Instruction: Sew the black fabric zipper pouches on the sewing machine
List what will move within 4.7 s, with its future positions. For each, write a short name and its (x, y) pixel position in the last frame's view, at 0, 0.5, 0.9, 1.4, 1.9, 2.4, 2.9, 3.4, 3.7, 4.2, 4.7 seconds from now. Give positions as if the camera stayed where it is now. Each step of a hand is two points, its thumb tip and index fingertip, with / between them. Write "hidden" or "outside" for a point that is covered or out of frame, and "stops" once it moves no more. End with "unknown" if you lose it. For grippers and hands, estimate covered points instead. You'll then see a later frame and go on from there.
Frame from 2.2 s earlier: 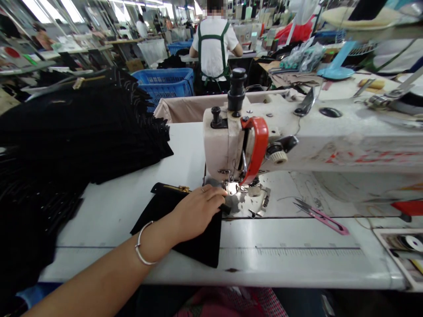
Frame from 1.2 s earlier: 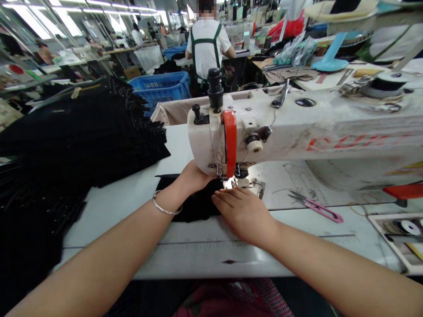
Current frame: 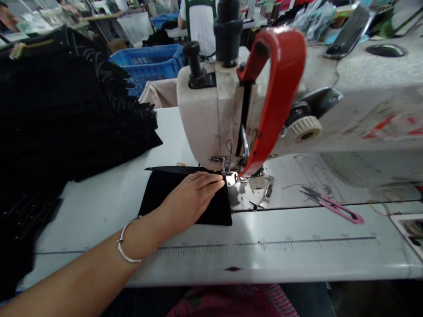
black fabric zipper pouch: (186, 195) (186, 195) (185, 195) (186, 194) (186, 193) (185, 195) (186, 193) (186, 193) (186, 185) stops
metal swing-away seam guide: (268, 191) (268, 191) (268, 191) (258, 179) (267, 192) (267, 194) (253, 182) stops
left hand: (213, 194)/(226, 184) (214, 194)/(226, 185) (213, 193)/(226, 185) (214, 192)/(226, 183) (213, 191)/(226, 183) (212, 193)/(226, 184) (222, 218)/(228, 202) (222, 210)/(231, 196) (220, 200)/(230, 191) (219, 206)/(230, 200) (222, 208)/(229, 202)

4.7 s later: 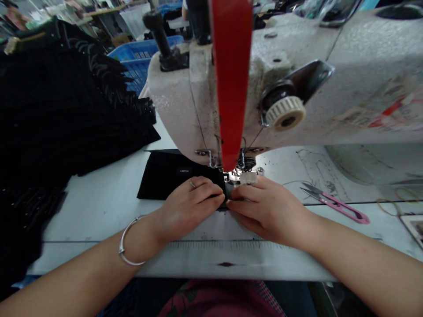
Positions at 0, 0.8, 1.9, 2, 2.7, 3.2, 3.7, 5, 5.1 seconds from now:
black fabric zipper pouch: (182, 178) (182, 159) (178, 161) (178, 159) (175, 178) (173, 190) (173, 190) (193, 225) (196, 228)
left hand: (218, 203)/(225, 198) (214, 181)/(220, 181) (208, 174)/(219, 170) (205, 176)/(219, 172) unknown
right hand: (235, 212)/(229, 209) (233, 197)/(224, 183) (231, 197)/(223, 185) (231, 197)/(222, 184) (233, 196)/(224, 188) (232, 197)/(224, 193) (233, 198)/(223, 193) (237, 203)/(223, 197) (237, 205)/(220, 195)

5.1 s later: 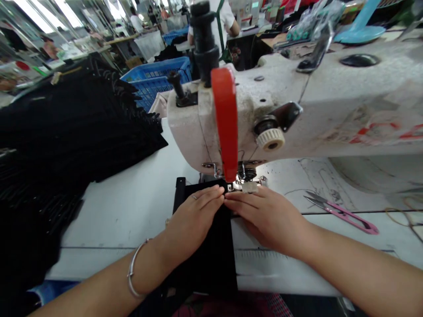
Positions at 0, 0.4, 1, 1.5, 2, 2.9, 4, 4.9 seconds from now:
black fabric zipper pouch: (202, 236) (203, 233) (202, 222) (196, 218) (198, 223) (206, 224) (203, 224) (201, 184)
left hand: (215, 207)/(226, 198) (217, 199)/(227, 193) (210, 266)/(223, 261) (165, 230)/(175, 221) (170, 243)/(184, 241) (226, 284)/(242, 272) (226, 243)/(235, 220) (217, 221)/(227, 215)
right hand: (241, 213)/(225, 204) (241, 210)/(224, 201) (240, 282)/(232, 273) (218, 221)/(215, 205) (205, 242)/(205, 232) (258, 297)/(247, 292) (246, 293)/(234, 285) (235, 226)/(221, 218)

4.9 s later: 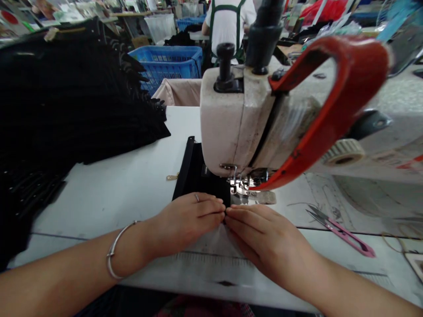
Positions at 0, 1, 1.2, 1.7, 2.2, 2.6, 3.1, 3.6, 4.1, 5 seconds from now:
black fabric zipper pouch: (202, 183) (197, 158) (197, 158) (196, 223) (197, 222) (195, 210) (193, 207) (191, 184) (197, 168) (193, 172)
metal swing-away seam guide: (266, 197) (266, 197) (266, 197) (266, 197) (266, 197) (266, 197) (266, 197) (266, 197) (257, 195) (265, 197)
left hand: (216, 224)/(228, 219) (219, 184)/(224, 186) (219, 182)/(225, 183) (214, 206)/(225, 197) (211, 207)/(229, 201) (226, 237)/(233, 215) (218, 235)/(231, 219) (220, 208)/(230, 195) (214, 196)/(221, 191) (225, 193)/(228, 193)
right hand: (235, 233)/(222, 223) (234, 216)/(224, 209) (233, 216)/(224, 210) (240, 215)/(232, 213) (249, 219)/(229, 215) (247, 214)/(234, 212) (243, 214)/(229, 205) (246, 208)/(231, 201) (252, 193)/(258, 201) (240, 200)/(233, 197)

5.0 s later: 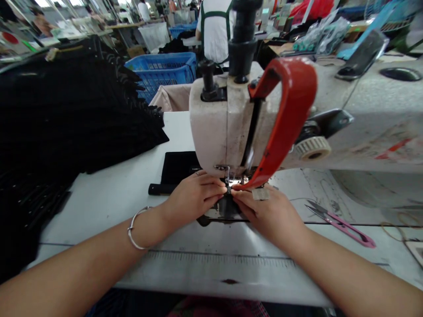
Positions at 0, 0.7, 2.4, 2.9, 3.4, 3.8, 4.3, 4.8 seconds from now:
left hand: (224, 193)/(228, 193) (224, 188)/(227, 189) outside outside unknown

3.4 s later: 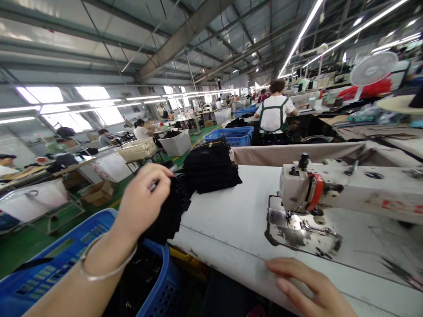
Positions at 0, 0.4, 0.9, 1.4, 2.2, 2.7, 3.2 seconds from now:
black fabric zipper pouch: (162, 183) (249, 281) (289, 308) (300, 294) (306, 296) (301, 294) (301, 297)
left hand: (167, 182)/(168, 192) outside (261, 288)/(264, 265) (270, 263)/(270, 242) (280, 257)/(273, 248) (278, 259)/(271, 250) (281, 262)/(274, 254)

